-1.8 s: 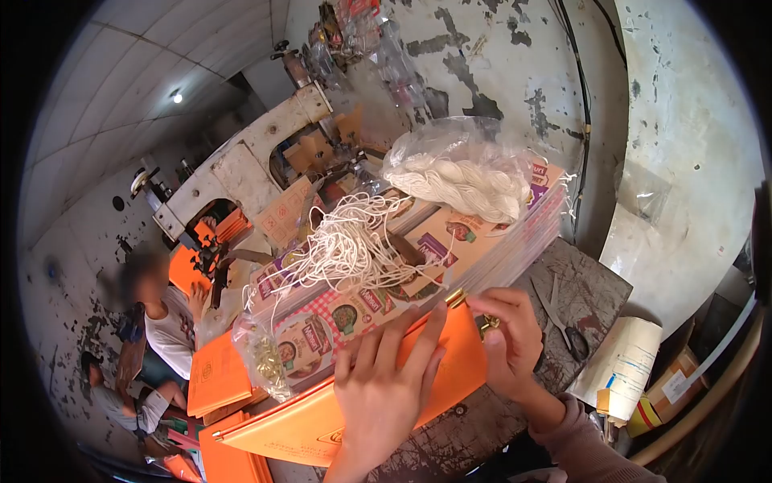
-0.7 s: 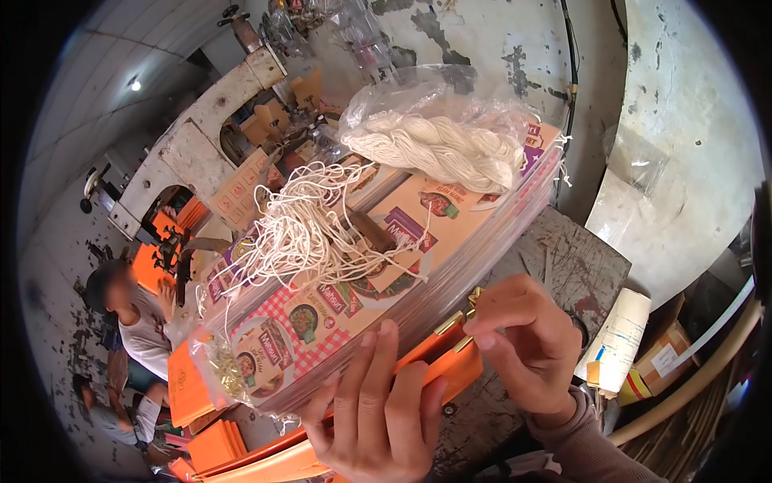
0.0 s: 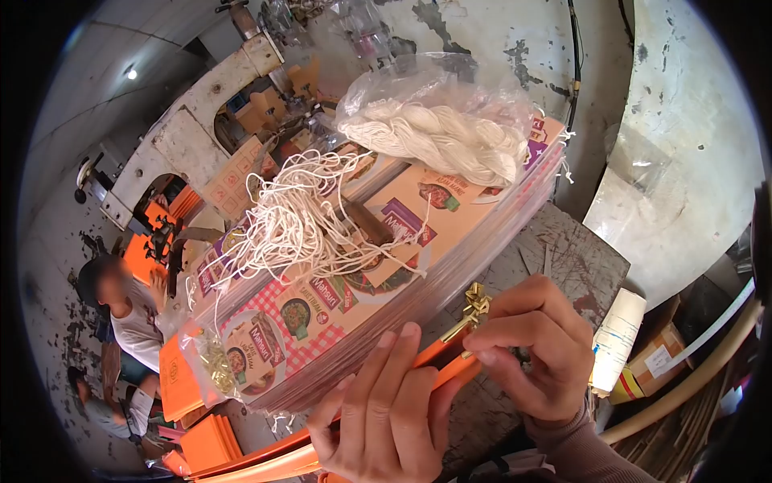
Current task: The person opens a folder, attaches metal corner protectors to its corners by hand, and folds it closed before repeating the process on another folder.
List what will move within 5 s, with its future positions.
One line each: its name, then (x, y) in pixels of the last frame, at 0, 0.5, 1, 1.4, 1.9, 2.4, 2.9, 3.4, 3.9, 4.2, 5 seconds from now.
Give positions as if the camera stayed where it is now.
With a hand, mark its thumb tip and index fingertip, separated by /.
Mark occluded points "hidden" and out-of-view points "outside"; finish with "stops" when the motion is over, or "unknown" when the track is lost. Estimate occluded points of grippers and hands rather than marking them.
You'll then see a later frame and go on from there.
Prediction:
orange folder: (344, 432) (350, 425) (353, 428) (354, 437) (357, 455) (357, 458) (325, 468) (279, 469) (314, 437) (320, 432) outside
gold metal corner protector: (468, 354) (473, 358) (470, 362) (480, 354) (470, 356) (467, 361) (457, 327) hidden hidden hidden hidden
left hand: (442, 365)/(411, 351) (464, 376)/(448, 356) (471, 376)/(453, 359) (463, 380)/(448, 364) (466, 379)/(449, 359) (458, 387)/(444, 367) (449, 366)/(419, 339) (444, 386)/(418, 343) outside outside/(171, 468) (209, 476)/(178, 459)
right hand: (477, 350)/(475, 335) (471, 359)/(486, 336) (486, 361)/(479, 345) (474, 371)/(489, 335) (465, 378)/(466, 329) (460, 382)/(460, 340) (450, 378)/(474, 278) (459, 347)/(440, 302) (450, 357)/(444, 299) (455, 354)/(452, 291) (444, 364)/(445, 297)

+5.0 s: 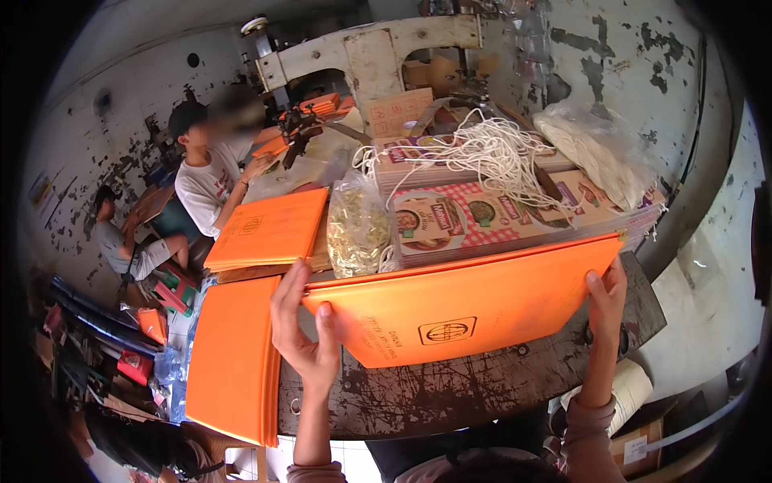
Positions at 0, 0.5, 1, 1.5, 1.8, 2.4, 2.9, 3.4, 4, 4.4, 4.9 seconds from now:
orange folder: (464, 305) (459, 296) (418, 273) (268, 203) (245, 207) (266, 223) stops
orange folder: (232, 356) (232, 356) (232, 356) (232, 356) (232, 356) (232, 356) (232, 356) (232, 356) (233, 355) (248, 363) (241, 376)
left hand: (323, 303)/(295, 269) (370, 341)/(352, 311) (299, 336)/(283, 310) (367, 401)/(355, 387) (364, 400)/(354, 388) (365, 400)/(353, 387) (362, 399)/(354, 391) (278, 388)/(250, 376) (257, 386)/(240, 377) (259, 411)/(251, 404) (234, 458)/(218, 452)
right hand: (591, 271)/(594, 239) (555, 320)/(557, 287) (539, 296)/(536, 267) (339, 225)/(336, 216) (283, 209)/(284, 205) (293, 211)/(296, 211) (288, 215)/(297, 212) (412, 453)/(391, 435) (493, 476)/(464, 464) (465, 482)/(437, 472) outside/(415, 478)

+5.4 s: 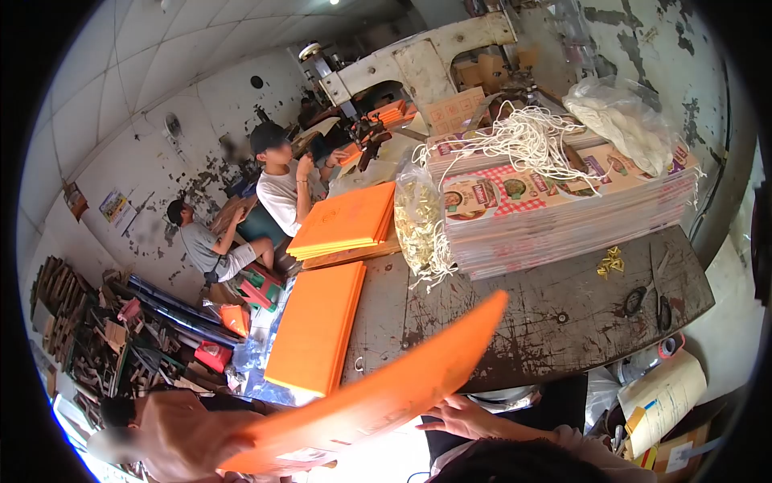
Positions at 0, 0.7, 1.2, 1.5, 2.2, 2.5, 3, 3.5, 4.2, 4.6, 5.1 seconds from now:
orange folder: (374, 396) (550, 391) (547, 340) (527, 358) (515, 250) (509, 218) (516, 218) (517, 218) (507, 219) (513, 225) (512, 229)
gold metal corner protector: hidden hidden hidden hidden hidden hidden hidden hidden hidden (628, 161) (600, 148)
left hand: (270, 439)/(258, 422) (462, 448)/(478, 456) (435, 313)/(439, 287) (482, 283)/(486, 263) (478, 258)/(487, 228) (464, 210)/(470, 173) (479, 200)/(474, 173) (465, 211)/(475, 180) (473, 237)/(465, 210) (471, 267)/(442, 222) (480, 272)/(440, 230)
right hand: (441, 408)/(422, 387) (625, 347)/(610, 323) (609, 409)/(612, 363) (635, 398)/(629, 357) (631, 245)/(607, 243) (604, 250)/(605, 233) (611, 269)/(613, 261) (602, 279)/(607, 271) (611, 274)/(615, 269) (632, 167)/(630, 163) (607, 148)/(602, 143)

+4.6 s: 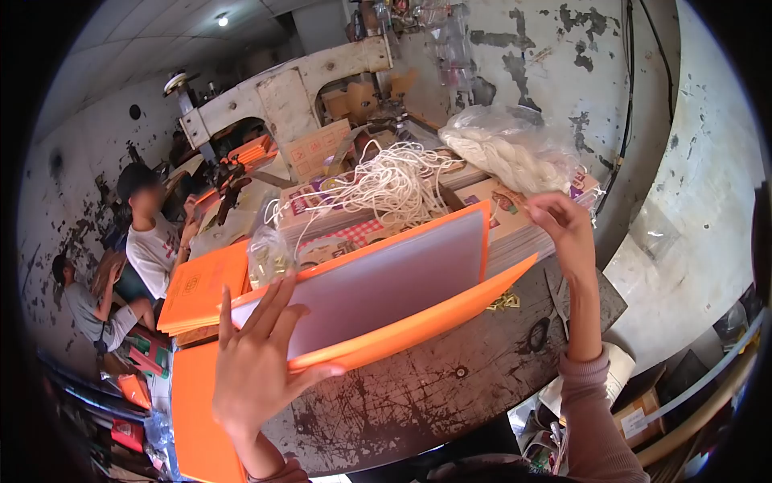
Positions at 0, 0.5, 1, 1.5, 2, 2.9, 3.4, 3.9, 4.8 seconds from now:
orange folder: (386, 299) (381, 299) (373, 317) (406, 307) (419, 303) (421, 305) (413, 312) (432, 298) (431, 294)
gold metal corner protector: (526, 206) (491, 198) (490, 197) (489, 198) (485, 202) stops
left hand: (342, 374)/(298, 321) (355, 375)/(297, 330) (357, 390)/(300, 348) (352, 381)/(314, 341) (352, 379)/(307, 330) (355, 372)/(310, 322) (333, 375)/(291, 328) (363, 366)/(317, 298) (359, 370)/(316, 285)
right hand: (530, 214)/(528, 209) (500, 198)/(494, 191) (501, 193)/(496, 185) (497, 200)/(491, 193) (494, 203)/(488, 196) (497, 204)/(491, 197) (496, 202)/(487, 196) (495, 202)/(483, 196) (492, 209)/(479, 197)

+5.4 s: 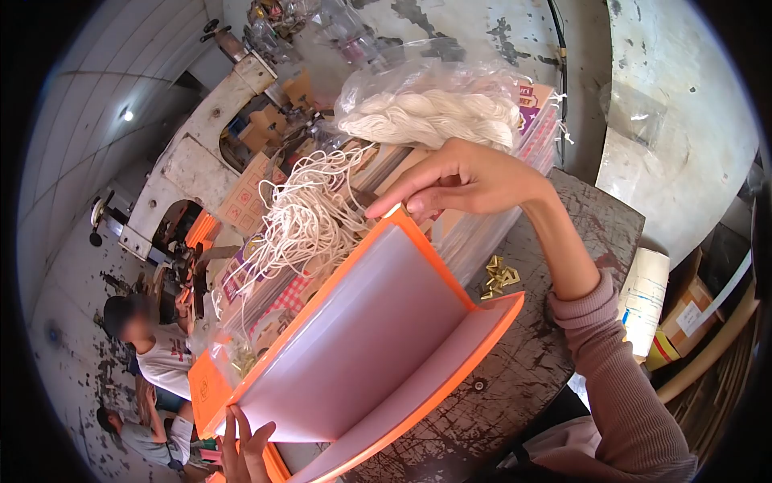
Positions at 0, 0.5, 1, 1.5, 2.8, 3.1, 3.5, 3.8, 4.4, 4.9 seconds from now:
orange folder: (384, 356) (375, 362) (370, 369) (346, 399) (359, 431) (365, 422) (361, 424) (363, 423) (363, 423) (354, 427)
gold metal corner protector: (392, 210) (392, 209) (394, 208) (403, 228) hidden (415, 232) (409, 241) (412, 236) (414, 235) (401, 252)
gold metal corner protector: hidden hidden hidden hidden hidden (193, 438) (203, 428) stops
left hand: (328, 475)/(245, 419) (329, 478)/(263, 431) (333, 479)/(266, 433) outside/(216, 432) (229, 423)/(223, 412) (234, 424)/(235, 409) (233, 423)/(236, 410) (234, 423)/(239, 416) (231, 422)/(237, 411) (231, 424)/(234, 412)
right hand: (412, 208)/(371, 203) (409, 207)/(366, 202) (435, 191)/(395, 182) (525, 284)/(518, 274) (283, 441)/(277, 435) (185, 430)/(184, 427) (197, 426)/(196, 425) (198, 423)/(198, 421) (208, 413)/(205, 415) (218, 424)/(198, 420)

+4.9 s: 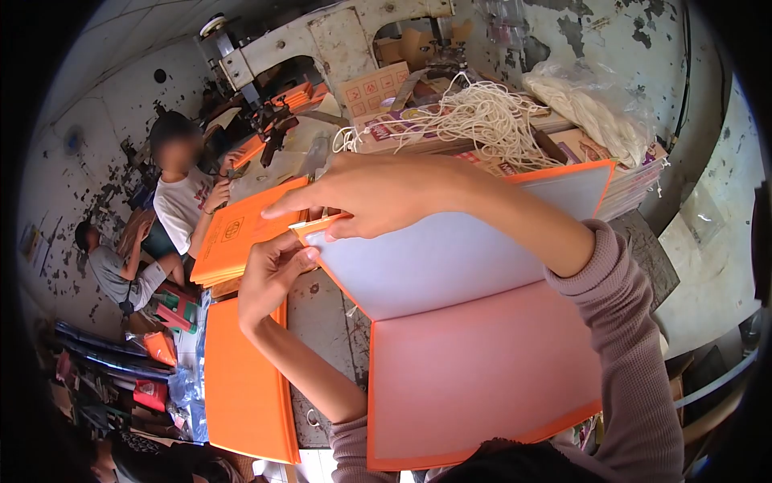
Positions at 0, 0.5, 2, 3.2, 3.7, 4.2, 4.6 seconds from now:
orange folder: (464, 302) (467, 304) (464, 298) (499, 295) (530, 331) (521, 330) (496, 295)
gold metal corner protector: (612, 163) (613, 162) (608, 161) (611, 160) (645, 277) (626, 235) (596, 173)
gold metal corner protector: (298, 226) (294, 221) (295, 234) (296, 258) (355, 431) (309, 368) (275, 269)
left hand: (315, 251)/(319, 242) (314, 250)/(317, 233) (296, 242)/(285, 232) (298, 275)/(307, 269) (339, 405)/(337, 379) (295, 350)/(307, 339) (315, 294)/(331, 285)
right hand: (329, 230)/(292, 219) (349, 241)/(308, 222) (363, 238)/(313, 226) (618, 289)/(619, 271) (610, 295)/(615, 274) (608, 327)/(613, 311) (598, 360)/(604, 341)

